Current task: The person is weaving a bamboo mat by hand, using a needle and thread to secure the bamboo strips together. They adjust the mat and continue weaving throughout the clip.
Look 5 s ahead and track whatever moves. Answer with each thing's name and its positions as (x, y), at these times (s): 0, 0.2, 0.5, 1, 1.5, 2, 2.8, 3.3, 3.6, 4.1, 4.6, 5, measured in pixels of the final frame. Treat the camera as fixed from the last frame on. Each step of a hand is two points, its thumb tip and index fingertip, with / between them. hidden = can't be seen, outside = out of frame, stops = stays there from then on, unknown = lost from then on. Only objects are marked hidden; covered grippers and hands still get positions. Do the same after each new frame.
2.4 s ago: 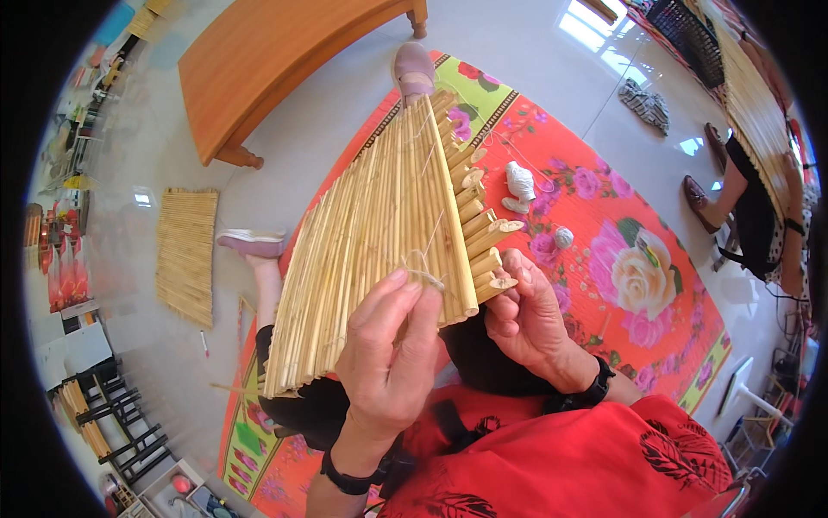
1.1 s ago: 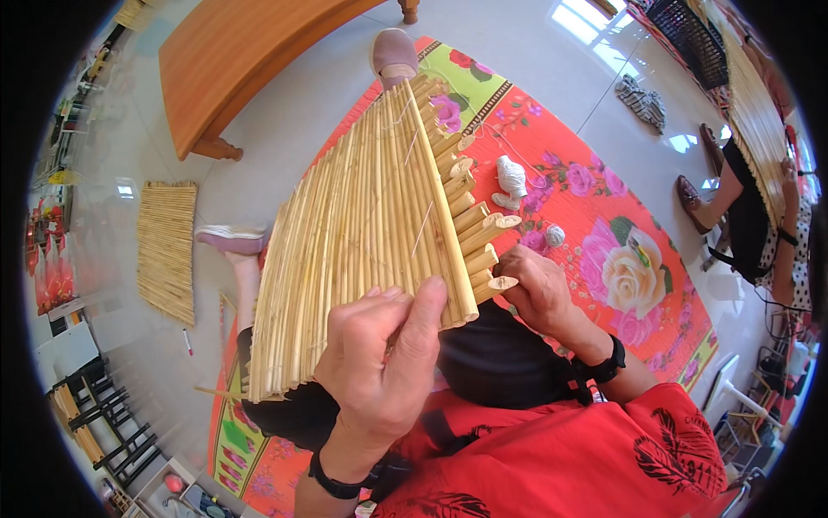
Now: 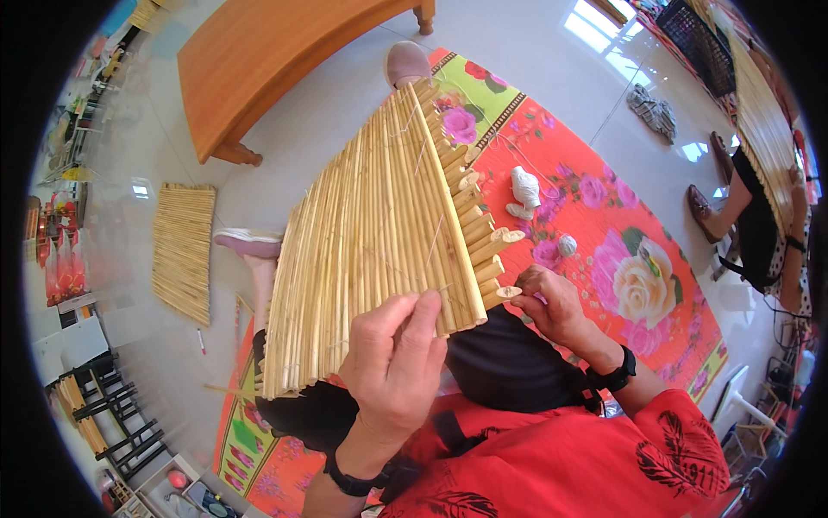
bamboo stick mat: (375, 227) (381, 230) (336, 192) (305, 156) (304, 154) (311, 151) (317, 152) (435, 207) (452, 224) (447, 215) (444, 220) (450, 211)
needle with white thread: hidden (509, 280) (422, 265) (253, 209) (235, 197) (248, 193) (267, 194) (494, 324) (515, 341) (527, 346) (496, 310) (460, 271)
left hand: (423, 326)/(428, 292) (413, 313)/(409, 281) (276, 258)/(237, 223) (227, 221)/(192, 178) (229, 227)/(193, 188) (240, 226)/(204, 205) (258, 222)/(218, 211) (464, 306)/(451, 283) (487, 323)/(493, 303) (498, 328)/(511, 313) (500, 323)/(525, 304) (497, 323)/(520, 299)
right hand: (507, 302)/(523, 295) (546, 268)/(550, 274) (488, 252)/(497, 253) (277, 233)/(281, 224) (275, 239)/(248, 196) (289, 239)/(261, 196) (313, 243)/(279, 197) (503, 311)/(485, 292) (532, 326)/(515, 313) (541, 338)/(526, 322) (538, 336)/(525, 318) (517, 327)/(509, 311)

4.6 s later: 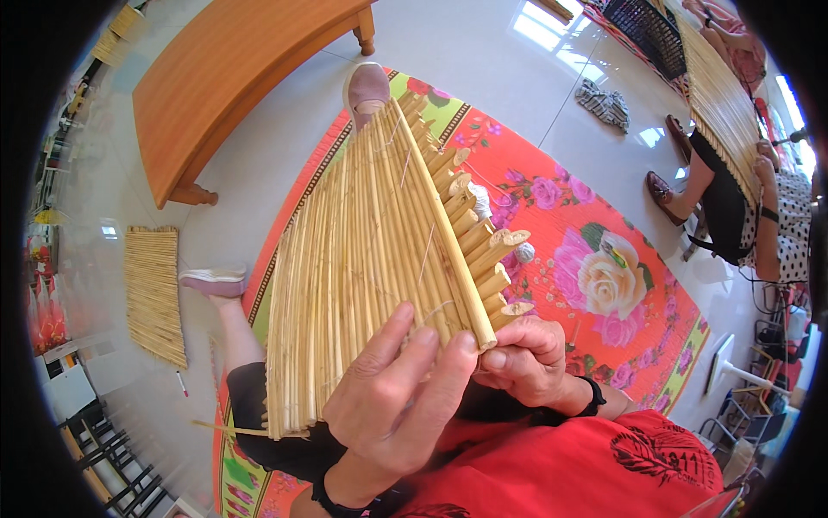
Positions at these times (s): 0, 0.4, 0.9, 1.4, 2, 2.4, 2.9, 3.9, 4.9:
bamboo stick mat: (373, 259) (378, 250) (320, 214) (298, 179) (300, 177) (302, 176) (396, 207) (396, 221) (391, 224)
needle with white thread: (434, 343) (388, 312) (319, 260) (241, 223) (238, 217) (242, 219) (444, 311) hidden hidden
left hand: (444, 352)/(461, 335) (441, 352)/(455, 330) (287, 270)/(237, 204) (222, 248)/(162, 185) (222, 247)/(163, 182) (235, 249)/(175, 184) (421, 298)/(411, 266) (471, 324)/(494, 296) (475, 324)/(495, 289)
right hand: (488, 358)/(470, 344) (463, 353)/(451, 339) (363, 297)/(337, 275) (284, 256)/(252, 221) (277, 245)/(246, 208) (285, 243)/(256, 203) (451, 302)/(440, 286) (495, 314)/(483, 297) (495, 293)/(492, 295)

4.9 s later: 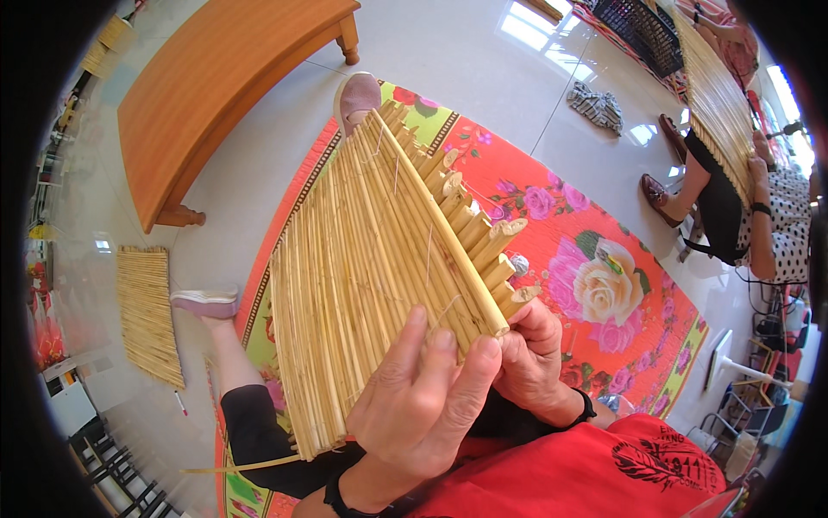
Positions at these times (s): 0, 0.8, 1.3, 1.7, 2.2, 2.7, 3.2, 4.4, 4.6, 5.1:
bamboo stick mat: (375, 265) (375, 270) (374, 271) (377, 265) (376, 263) (374, 265) (370, 268) (369, 275) (341, 284) (265, 493)
needle with white thread: hidden hidden hidden (458, 351) (461, 353) hidden hidden (442, 318) (452, 314) (262, 481)
left hand: (467, 365)/(487, 335) (452, 358)/(459, 344) (448, 356)/(457, 341) (435, 347)/(442, 334) (437, 353)/(448, 344) (453, 361)/(455, 351) (453, 357)/(455, 346) (455, 357)/(458, 343) (400, 340)/(405, 323) (281, 512)/outside
right hand: (487, 332)/(485, 334) (478, 345)/(473, 338) (481, 340)/(474, 341) (468, 344)/(456, 331) (471, 342)/(456, 326) (465, 342)/(458, 334) (467, 342)/(462, 335) (489, 337)/(498, 302) (510, 311)/(510, 278) (317, 473)/(325, 462)

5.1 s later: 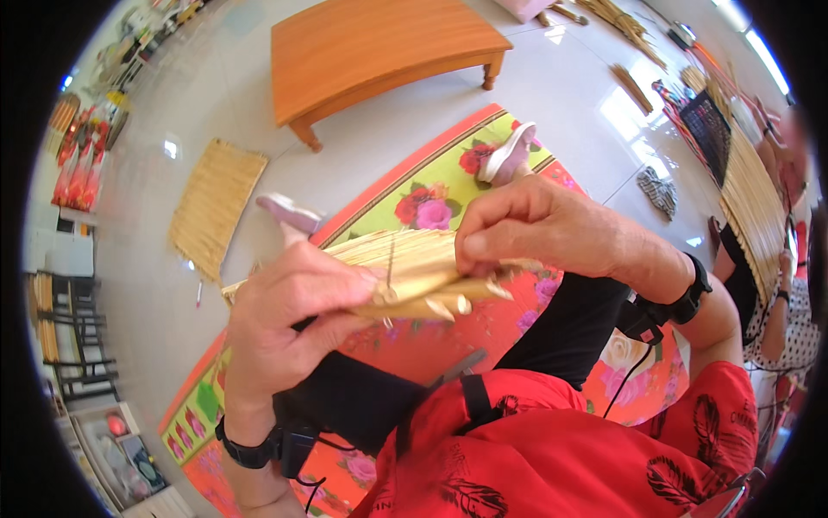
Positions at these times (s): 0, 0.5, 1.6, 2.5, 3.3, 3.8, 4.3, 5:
bamboo stick mat: (395, 265) (328, 327) (369, 309) (374, 318) (370, 320) (370, 319) (367, 320) (351, 316)
needle with white thread: (391, 263) (389, 375) (420, 317) (392, 403) (392, 409) hidden hidden hidden
left hand: (370, 313)/(369, 289) (370, 393)/(378, 388) (401, 394)/(415, 378) (351, 439)/(377, 415) (350, 439)/(378, 414) (361, 436)/(379, 413) (358, 439)/(381, 412) (372, 413)/(385, 391)
right hand: (472, 242)/(461, 259) (405, 389)/(394, 375) (411, 273)/(406, 260) (433, 404)/(404, 405) (430, 398)/(397, 411) (430, 404)/(397, 411) (426, 405)/(395, 413) (427, 389)/(408, 390)

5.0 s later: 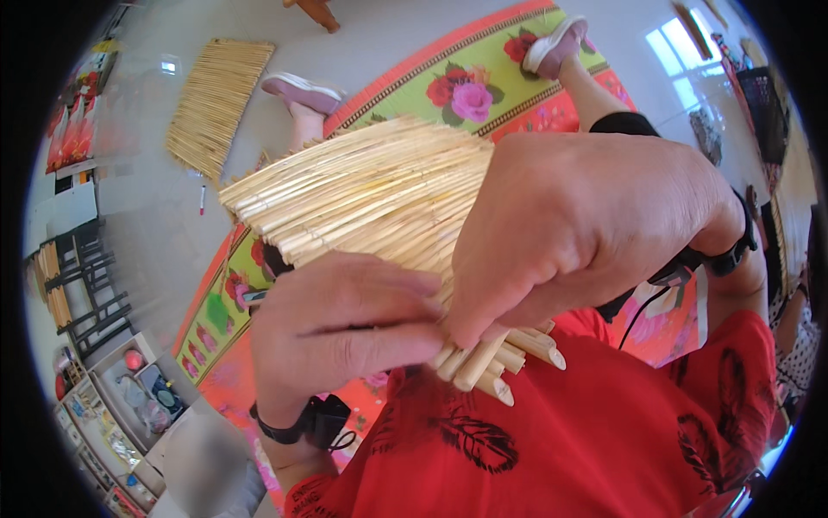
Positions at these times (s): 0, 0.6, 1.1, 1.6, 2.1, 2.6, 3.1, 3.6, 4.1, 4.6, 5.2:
bamboo stick mat: (395, 214) (475, 92) (506, 95) (508, 98) (495, 99) (485, 99) (520, 153) (437, 151) (410, 180) stops
needle with white thread: hidden hidden hidden hidden hidden hidden hidden (633, 153) (474, 304) (462, 305) (512, 218)
left hand: (419, 356)/(443, 330) (478, 111)/(523, 51) (519, 110)/(554, 49) (517, 124)/(556, 68) (517, 135)/(545, 81) (514, 147)/(555, 85) (508, 179)/(584, 140) (435, 297)/(480, 288) (416, 354)/(431, 333) (401, 360)/(430, 328) (408, 355)/(431, 330)
right hand: (508, 333)/(477, 332) (595, 71)/(573, 71) (607, 74)/(583, 66) (601, 87)/(578, 78) (592, 104)/(570, 98) (580, 108)/(566, 102) (590, 138)/(558, 133) (597, 129)/(578, 127) (528, 298)/(503, 280) (512, 304)/(481, 285) (517, 315)/(483, 291)

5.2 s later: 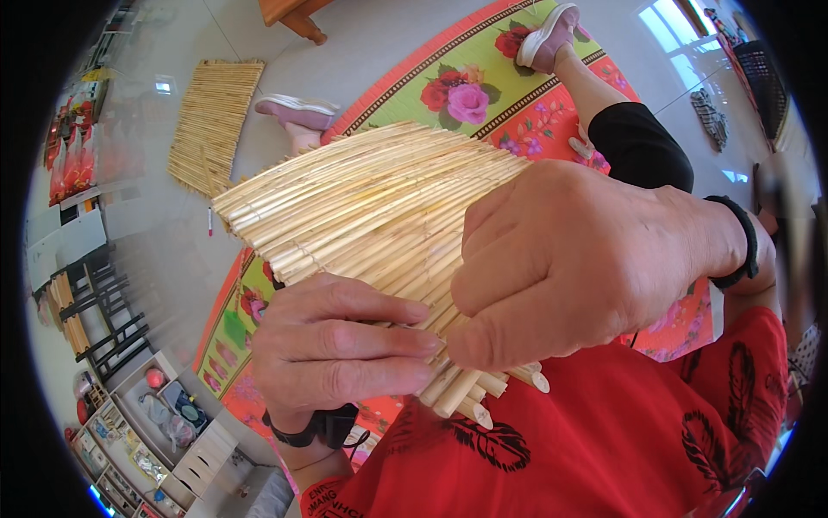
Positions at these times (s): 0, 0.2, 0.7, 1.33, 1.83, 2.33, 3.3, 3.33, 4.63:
bamboo stick mat: (392, 227) (393, 225) (450, 172) (483, 138) (475, 140) (484, 144) (452, 132) (450, 142) (561, 162)
needle with white thread: (485, 277) (500, 245) (540, 150) (538, 67) (539, 83) (575, 126) (466, 152) (454, 161) (548, 269)
left hand: (404, 389)/(424, 366) (408, 387)/(425, 365) (458, 212)/(488, 113) (496, 151)/(524, 84) (504, 156)/(512, 81) (490, 157)/(506, 84) (436, 133)/(448, 61) (425, 130)/(436, 60) (561, 242)/(576, 229)
right hand: (501, 352)/(466, 335) (503, 361)/(475, 338) (589, 155)/(563, 140) (589, 107)/(565, 93) (571, 108)/(549, 95) (594, 188)/(557, 99) (564, 204)/outside (574, 204)/outside (559, 296)/(556, 287)

